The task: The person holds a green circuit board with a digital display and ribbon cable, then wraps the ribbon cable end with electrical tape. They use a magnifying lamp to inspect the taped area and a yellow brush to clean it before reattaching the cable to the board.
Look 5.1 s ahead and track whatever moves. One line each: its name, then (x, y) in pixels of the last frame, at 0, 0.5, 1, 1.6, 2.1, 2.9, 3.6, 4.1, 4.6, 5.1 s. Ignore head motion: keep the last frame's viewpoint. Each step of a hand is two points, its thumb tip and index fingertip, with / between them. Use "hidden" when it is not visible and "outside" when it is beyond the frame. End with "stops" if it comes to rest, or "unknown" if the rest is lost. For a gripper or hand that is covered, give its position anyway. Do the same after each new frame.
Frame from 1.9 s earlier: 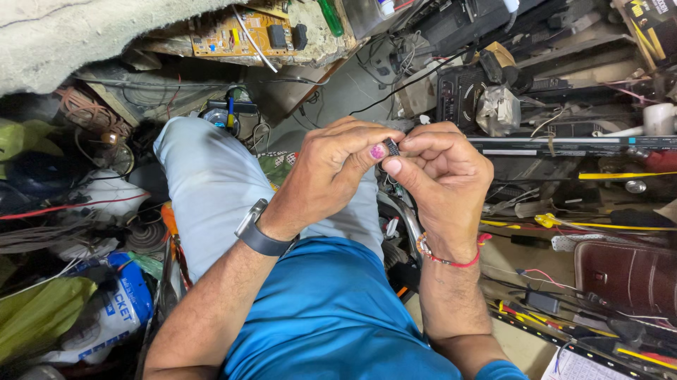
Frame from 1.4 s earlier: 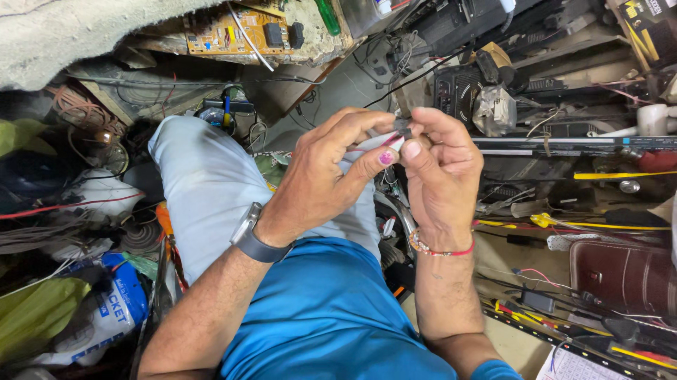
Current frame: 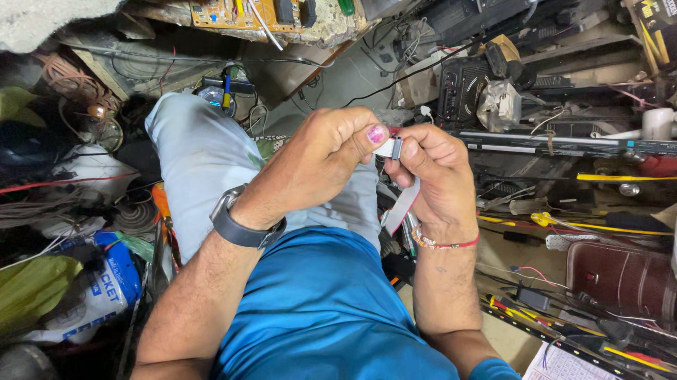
grey ribbon cable with red edge: (404, 198) (402, 210) (413, 202) (407, 208) (405, 202) (413, 198) (426, 212) (411, 191) (409, 186) (408, 185)
small black connector clip: (397, 148) (398, 142) (412, 140) (398, 138) (397, 140) (391, 137) (390, 138) (389, 137) (389, 139) (397, 141)
left hand: (386, 129)/(374, 150) (383, 131)/(372, 157) (375, 135)/(359, 156) (387, 141)/(385, 137) (391, 131)/(375, 149) (385, 127)/(372, 148) (382, 148)/(402, 127) (379, 143)/(401, 130) (382, 145)/(407, 135) (388, 148)/(406, 131)
right hand: (409, 142)/(396, 140) (412, 140)/(397, 144) (420, 143)/(405, 147) (401, 144)/(399, 156) (404, 143)/(391, 164) (409, 141)/(393, 161) (407, 139)/(413, 166) (402, 142)/(406, 173) (408, 144)/(403, 178) (413, 142)/(403, 179)

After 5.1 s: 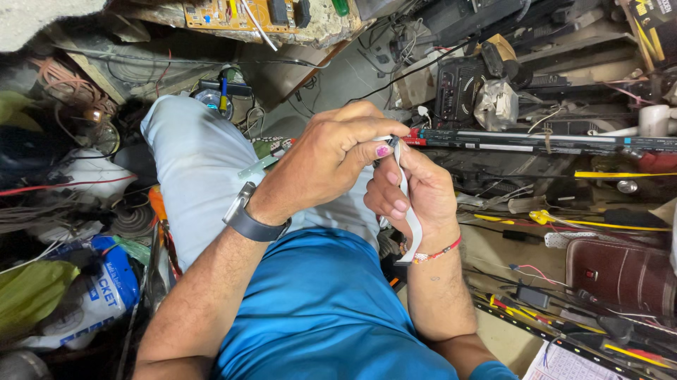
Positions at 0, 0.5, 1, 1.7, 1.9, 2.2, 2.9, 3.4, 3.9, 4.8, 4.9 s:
grey ribbon cable with red edge: (404, 184) (409, 181) (413, 174) (411, 145) (409, 193) (412, 190) (378, 138) (382, 149) (408, 157) (412, 163) (413, 162)
small black connector clip: (392, 140) (393, 140) (396, 136) (396, 140) (392, 151) (394, 153) (396, 149) (395, 152) (387, 152) stops
left hand: (384, 147)/(402, 130) (388, 149)/(395, 130) (388, 145)/(398, 125) (388, 149)/(388, 136) (385, 142)/(379, 144) (380, 147)/(383, 140) (385, 149)/(385, 128) (385, 168)/(384, 139) (379, 159)/(375, 145) (379, 149)/(392, 139) (377, 149)/(392, 137)
right hand: (409, 141)/(400, 178) (411, 142)/(404, 179) (421, 133)/(396, 175) (402, 150)/(402, 138) (413, 145)/(401, 147) (416, 146)/(406, 146) (404, 163)/(410, 143) (404, 165)/(423, 144) (402, 168)/(426, 140) (396, 169)/(420, 147) (396, 167)/(418, 144)

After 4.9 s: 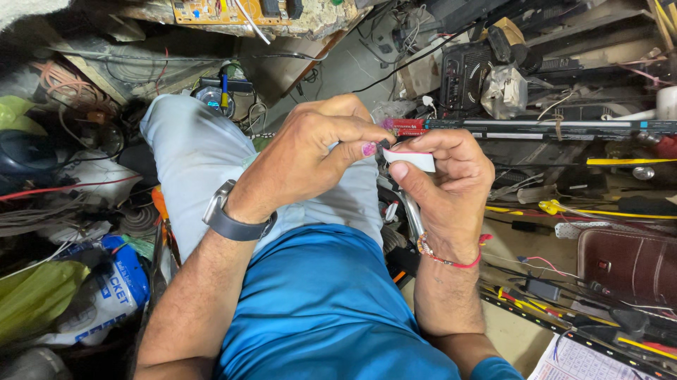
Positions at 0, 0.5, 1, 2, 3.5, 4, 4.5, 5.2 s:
grey ribbon cable with red edge: (410, 159) (423, 167) (425, 171) (414, 177) (406, 158) (404, 160) (389, 160) (364, 183)
small black connector clip: (382, 151) (399, 150) (401, 154) (394, 159) (384, 143) (388, 146) (386, 148) (390, 139)
left hand: (372, 147)/(388, 134) (382, 155)/(394, 137) (384, 160)/(389, 148) (391, 203)/(415, 130) (372, 149)/(379, 131) (375, 151)/(379, 138) (378, 150)/(376, 133) (379, 152)/(380, 130)
right hand: (393, 164)/(416, 141) (384, 159)/(403, 134) (376, 160)/(403, 143) (373, 160)/(397, 148) (375, 156)/(394, 134) (375, 156)/(392, 137) (402, 154)/(390, 139) (386, 149)/(395, 133)

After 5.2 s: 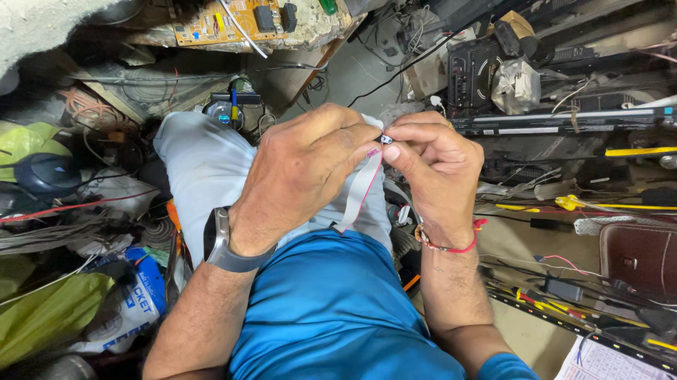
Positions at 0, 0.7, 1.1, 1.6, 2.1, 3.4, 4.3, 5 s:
grey ribbon cable with red edge: (362, 185) (365, 181) (372, 211) (383, 195) (383, 195) (388, 176) (393, 183) (399, 179)
small black connector clip: (385, 139) (380, 142) (378, 153) (371, 157) (369, 156) (389, 132) (379, 114) (377, 120)
left hand: (373, 153)/(371, 131) (368, 155)/(368, 137) (366, 156)/(360, 150) (366, 155)/(355, 145) (366, 157)/(354, 142) (386, 143)/(374, 130) (367, 131)/(368, 113) (371, 140)/(374, 118)
right hand: (384, 149)/(392, 133) (378, 148)/(387, 137) (374, 154)/(382, 144) (374, 155)/(381, 146) (372, 153)/(378, 147) (397, 133)/(391, 122) (400, 123)/(399, 104) (402, 115)/(403, 105)

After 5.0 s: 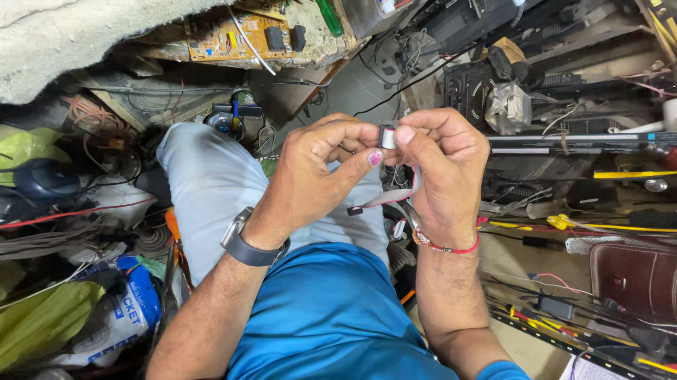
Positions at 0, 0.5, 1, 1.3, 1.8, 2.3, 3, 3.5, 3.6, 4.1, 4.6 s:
grey ribbon cable with red edge: (402, 192) (401, 191) (389, 182) (390, 184) (403, 169) (396, 167) (394, 128) (395, 119) (389, 121) (362, 120) (375, 141)
small black connector clip: (383, 135) (378, 131) (379, 130) (380, 128) (381, 133) (373, 139) (369, 138) (374, 153) (367, 156) (375, 141) hidden
left hand: (376, 154)/(380, 133) (371, 150)/(375, 132) (370, 146)/(374, 128) (371, 142)/(371, 126) (367, 148)/(372, 125) (358, 148)/(373, 120) (363, 141)/(360, 128) (359, 160)/(362, 120) (357, 157)/(362, 119) (364, 150)/(362, 133) (353, 160)/(361, 139)
right hand: (407, 131)/(407, 123) (399, 129)/(399, 118) (390, 140)/(391, 118) (393, 137)/(393, 119) (403, 130)/(391, 125) (397, 130)/(388, 133) (423, 114)/(392, 119) (371, 138)/(382, 101) (366, 134)/(380, 88) (373, 159)/(382, 137) (377, 157)/(417, 140)

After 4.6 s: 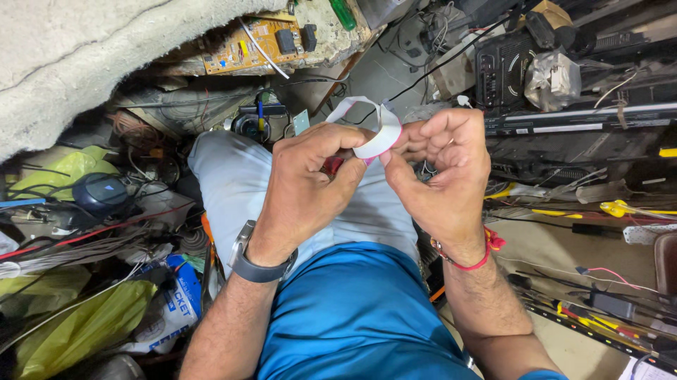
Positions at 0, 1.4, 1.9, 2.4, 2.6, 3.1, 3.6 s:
grey ribbon cable with red edge: (381, 137) (377, 133) (369, 121) (349, 118) (332, 104) (315, 85) (307, 79)
small black connector clip: hidden (384, 158) (377, 146) (381, 142) (405, 130) outside outside
left hand: (360, 158)/(365, 137) (359, 164)/(362, 147) (367, 147)/(362, 128) (361, 139)/(364, 125) (347, 131)/(359, 117) (333, 118)/(351, 109) (327, 113)/(342, 102)
right hand: (385, 153)/(427, 132) (380, 166)/(428, 156) (373, 161)/(420, 129) (381, 157)/(388, 130) (397, 145)/(405, 118) outside outside

